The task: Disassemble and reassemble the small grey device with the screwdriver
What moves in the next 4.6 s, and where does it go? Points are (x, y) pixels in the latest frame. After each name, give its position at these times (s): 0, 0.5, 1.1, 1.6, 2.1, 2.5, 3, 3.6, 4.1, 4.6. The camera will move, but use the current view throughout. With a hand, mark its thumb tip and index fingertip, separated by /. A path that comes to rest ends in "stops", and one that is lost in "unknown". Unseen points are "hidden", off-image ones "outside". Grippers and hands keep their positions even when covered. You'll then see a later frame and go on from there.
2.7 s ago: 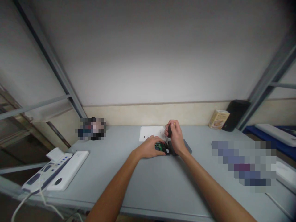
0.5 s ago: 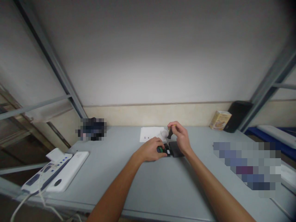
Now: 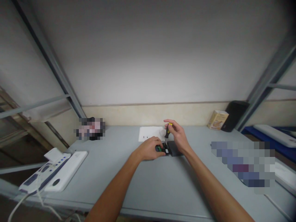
right hand: (168, 125)/(164, 123) (169, 125)/(166, 125) (168, 126)/(165, 126) (174, 124)/(170, 124) (173, 124)/(168, 125) (171, 126)/(168, 129) (170, 126)/(167, 130) (171, 125)/(169, 127) (169, 126)/(166, 126) (168, 127)/(166, 126)

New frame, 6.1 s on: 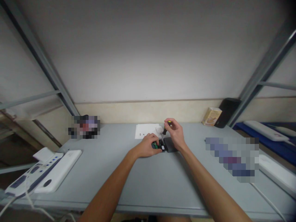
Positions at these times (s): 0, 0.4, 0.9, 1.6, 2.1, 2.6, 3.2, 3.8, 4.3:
right hand: (165, 123)/(165, 122) (166, 122)/(164, 121) (167, 122)/(164, 119) (168, 122)/(165, 121) stops

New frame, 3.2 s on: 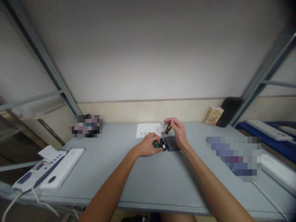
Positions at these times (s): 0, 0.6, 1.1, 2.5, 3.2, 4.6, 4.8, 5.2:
left hand: (162, 151)/(159, 146) (163, 151)/(158, 146) (162, 150)/(162, 142) (163, 151)/(158, 146) (163, 151)/(159, 146) (158, 146)/(160, 143) stops
right hand: (171, 120)/(166, 123) (171, 120)/(167, 123) (171, 120)/(166, 122) (170, 121)/(167, 120) (169, 121)/(166, 118) (164, 124)/(166, 121) stops

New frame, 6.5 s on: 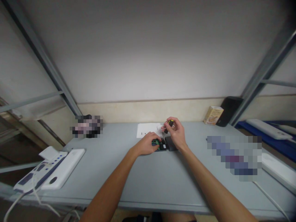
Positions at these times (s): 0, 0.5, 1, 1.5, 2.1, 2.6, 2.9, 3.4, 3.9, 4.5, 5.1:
black and yellow screwdriver: (166, 129) (167, 129) (169, 128) (171, 127) (170, 127) (161, 129) (160, 130) (159, 131) (158, 131) (157, 131) (156, 128)
left hand: (158, 146)/(162, 142) (158, 145)/(162, 142) (161, 143)/(161, 144) (155, 136)/(156, 138) (154, 129)/(154, 129) (151, 134)/(152, 136) (150, 137)/(150, 141) stops
right hand: (165, 124)/(167, 121) (165, 124)/(167, 121) (169, 122)/(172, 119) (173, 120)/(176, 119) (173, 121)/(176, 119) (162, 125)/(164, 122) (161, 126)/(162, 123) (160, 126)/(162, 123) (159, 126)/(161, 124) (158, 127)/(157, 123) (155, 122)/(154, 120)

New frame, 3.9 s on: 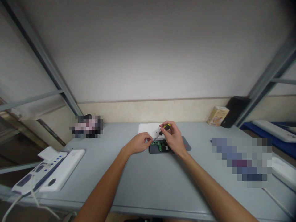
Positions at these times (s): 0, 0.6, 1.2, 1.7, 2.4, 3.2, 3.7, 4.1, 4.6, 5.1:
right hand: (162, 128)/(164, 125) (160, 129)/(159, 124) (157, 123)/(156, 121) (157, 126)/(154, 123) (157, 128)/(155, 125) (159, 127)/(158, 127) (159, 127)/(158, 123) (163, 125)/(160, 122) stops

